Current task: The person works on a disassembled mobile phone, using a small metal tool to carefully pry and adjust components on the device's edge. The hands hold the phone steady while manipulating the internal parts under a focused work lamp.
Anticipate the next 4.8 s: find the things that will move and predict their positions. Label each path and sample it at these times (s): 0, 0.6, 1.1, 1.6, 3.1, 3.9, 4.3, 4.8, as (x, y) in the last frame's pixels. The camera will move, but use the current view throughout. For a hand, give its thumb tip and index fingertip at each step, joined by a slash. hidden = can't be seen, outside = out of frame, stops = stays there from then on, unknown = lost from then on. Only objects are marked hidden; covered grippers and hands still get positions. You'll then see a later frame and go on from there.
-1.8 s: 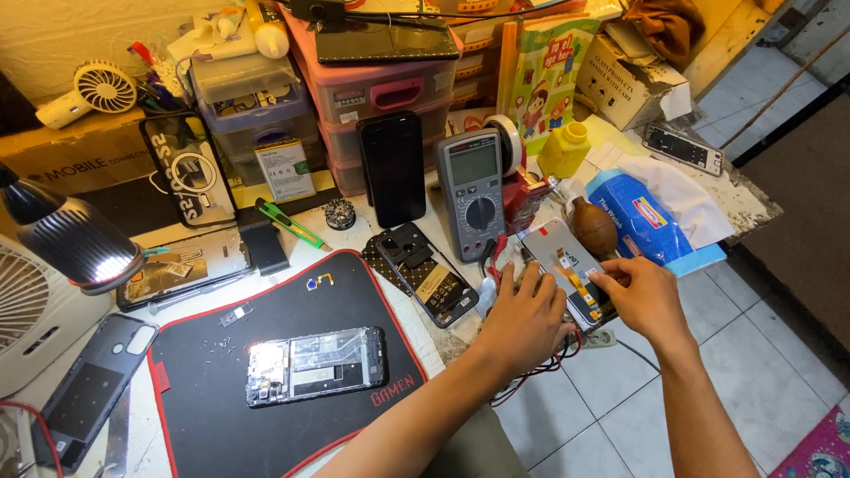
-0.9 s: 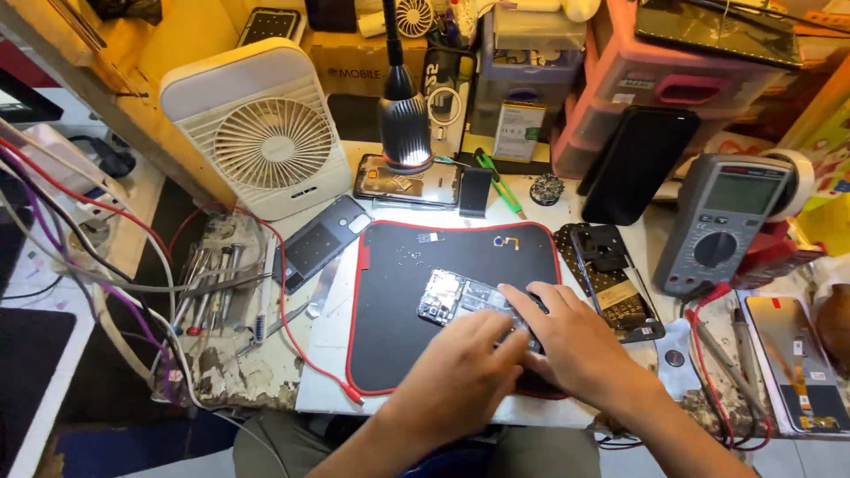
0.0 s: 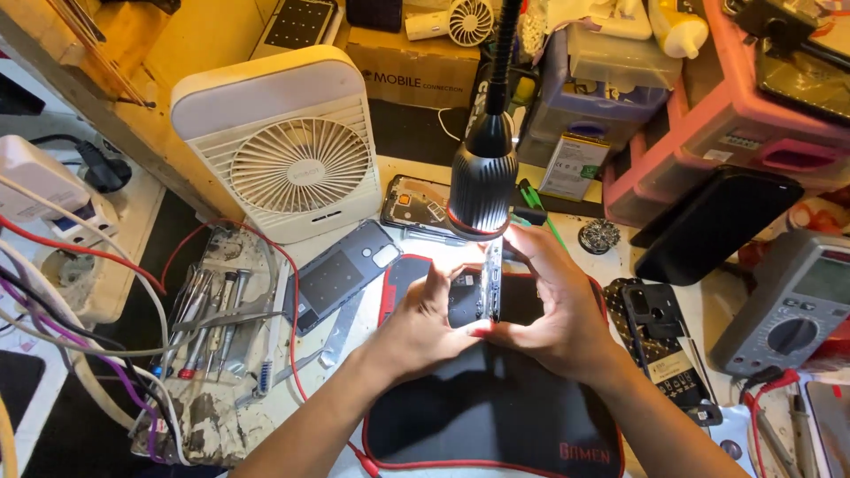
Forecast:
disassembled phone body: (490, 279) (495, 293) (497, 303) (493, 311) (527, 344) (558, 373) (565, 373) (524, 331)
left hand: (493, 326)/(483, 255) (477, 300)/(466, 256) (477, 300)/(464, 259) (473, 296)/(467, 265) (524, 361)/(514, 325) (459, 288)/(461, 280) (363, 274)/(368, 272) (324, 374)/(350, 374)
right hand: (469, 330)/(493, 222) (458, 314)/(483, 228) (462, 325)/(487, 244) (463, 326)/(496, 231) (560, 312)/(546, 289) (518, 415)/(513, 394) (516, 427)/(499, 403) (540, 351)/(530, 334)

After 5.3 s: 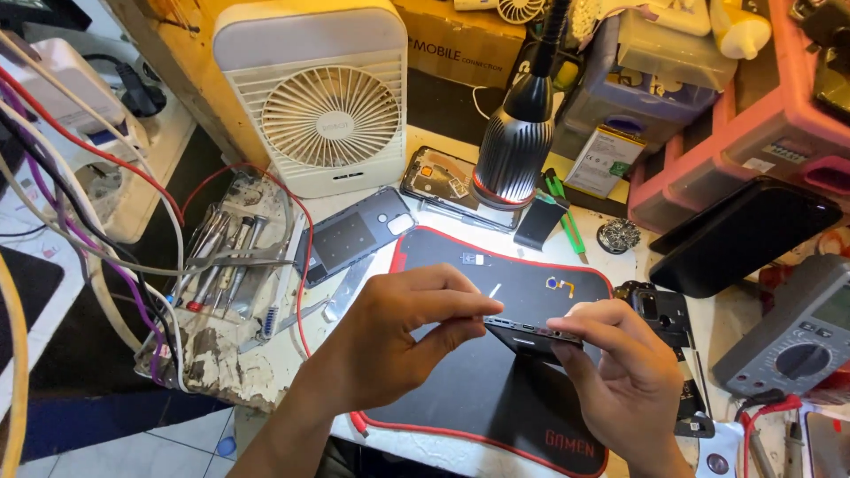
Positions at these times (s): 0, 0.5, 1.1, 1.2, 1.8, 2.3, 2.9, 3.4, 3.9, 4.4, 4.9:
disassembled phone body: (534, 337) (543, 359) (525, 367) (529, 359) (518, 328) (520, 321) (517, 321) stops
small thin metal pry tool: (494, 291) (515, 339) hidden hidden hidden hidden hidden hidden hidden hidden hidden
left hand: (482, 326)/(504, 311) (497, 327)/(501, 325) (465, 351)/(467, 362) (468, 351)/(470, 358) (486, 297)/(490, 313) (481, 294)/(489, 314) (477, 290)/(485, 314) (480, 285)/(482, 320) (476, 288)/(484, 314) (475, 290)/(475, 322) (479, 297)/(486, 313)
right hand: (559, 343)/(554, 322) (542, 351)/(556, 347) (473, 385)/(521, 306) (480, 378)/(526, 300) (479, 346)/(523, 274) (484, 340)/(524, 270) (495, 337)/(522, 270) (489, 337)/(514, 274) (492, 336)/(509, 273) (496, 339)/(504, 276) (493, 340)/(511, 273)

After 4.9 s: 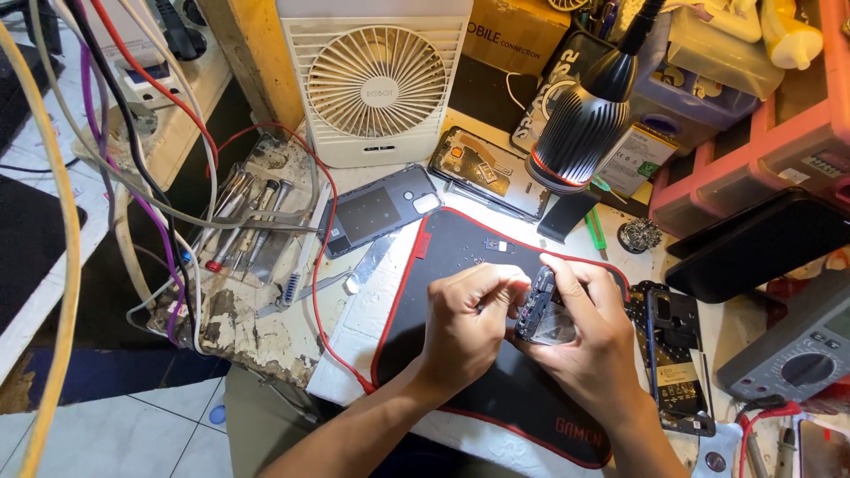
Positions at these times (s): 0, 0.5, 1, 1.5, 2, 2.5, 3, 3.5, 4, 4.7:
disassembled phone body: (542, 308) (551, 311) (549, 319) (546, 324) (548, 325) (550, 323) (550, 328) (551, 323) stops
left hand: (518, 278)/(524, 295) (522, 297)/(530, 302) (526, 290)/(532, 307) (525, 288)/(528, 311) (529, 289)/(520, 319) (527, 290)/(533, 304) (529, 288)/(528, 320) (527, 284)/(533, 311) (527, 285)/(534, 296) (527, 297)/(537, 303)
right hand: (518, 324)/(545, 259) (505, 343)/(541, 259) (518, 345)/(538, 266) (504, 364)/(534, 271) (505, 366)/(533, 272) (507, 366)/(536, 271) (508, 376)/(534, 274) (509, 371)/(535, 272) (507, 356)/(541, 267) (509, 353)/(541, 267)

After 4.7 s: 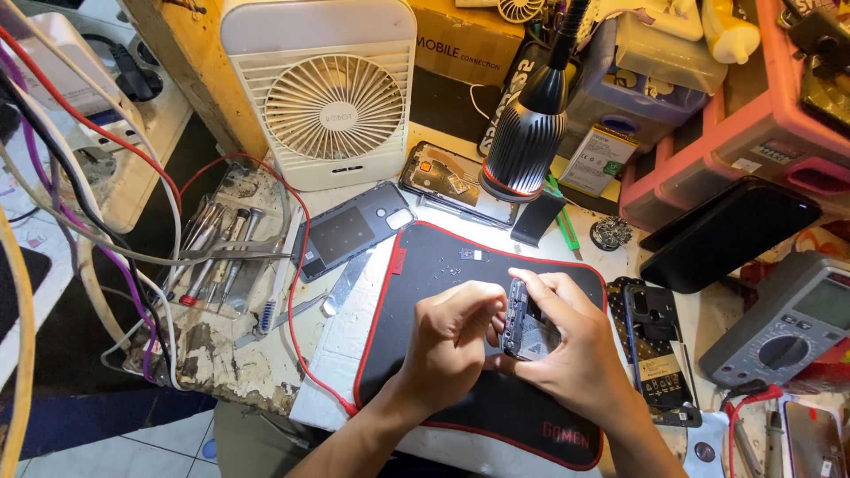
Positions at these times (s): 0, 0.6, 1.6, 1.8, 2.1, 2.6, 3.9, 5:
right hand: (487, 361)/(511, 272) (487, 364)/(514, 271) (485, 376)/(507, 277) (485, 376)/(507, 277) (484, 373)/(508, 275) (486, 362)/(513, 269) (498, 358)/(527, 270) (496, 343)/(534, 267)

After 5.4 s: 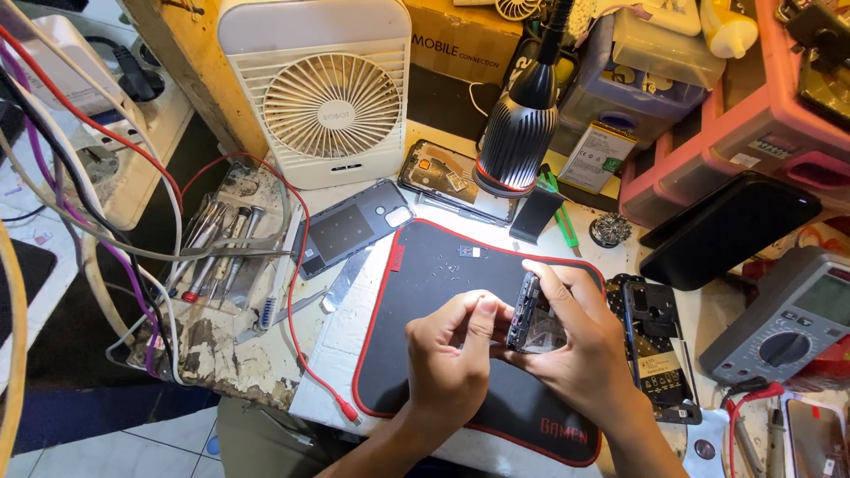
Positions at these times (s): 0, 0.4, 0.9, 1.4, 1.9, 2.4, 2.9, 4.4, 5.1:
disassembled phone body: (533, 315) (539, 318) (538, 331) (537, 338) (537, 341) (536, 342) (537, 341) (536, 334) (539, 342)
left hand: (490, 300)/(508, 315) (508, 316)/(514, 319) (509, 323)/(514, 328) (509, 343)/(520, 325) (511, 334)/(512, 332) (516, 333)/(517, 337) (512, 324)/(515, 328) (509, 302)/(518, 308) (521, 314)/(530, 317)
right hand: (492, 350)/(528, 264) (494, 345)/(530, 272) (497, 368)/(509, 282) (508, 402)/(507, 291) (520, 412)/(510, 296) (513, 411)/(506, 296) (513, 403)/(508, 296) (523, 395)/(514, 284) (507, 396)/(506, 294)

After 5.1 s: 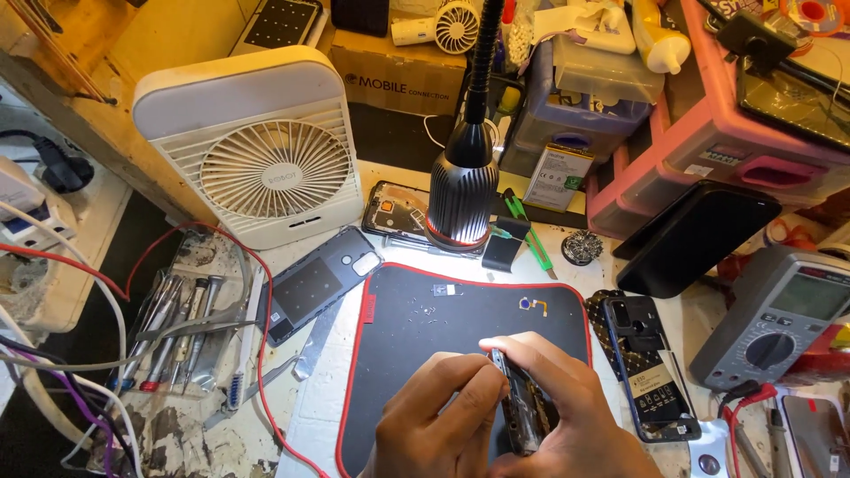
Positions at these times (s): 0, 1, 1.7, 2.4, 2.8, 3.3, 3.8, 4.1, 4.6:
disassembled phone body: (521, 402) (523, 386) (519, 398) (520, 401) (521, 396) (516, 392) (516, 393) (518, 389) (518, 378)
left hand: (494, 384)/(506, 381) (489, 382)/(497, 398) (489, 388)/(487, 404) (492, 390)/(489, 414) (497, 389)/(493, 403) (488, 386)/(497, 389) (489, 381)/(495, 385) (489, 381)/(492, 395) (490, 364)/(494, 379)
right hand: (491, 476)/(481, 347) (483, 436)/(518, 330) (487, 448)/(503, 343) (489, 467)/(498, 345) (492, 467)/(501, 337) (482, 457)/(497, 338) (485, 459)/(503, 340) (487, 461)/(504, 339) (485, 428)/(507, 328)

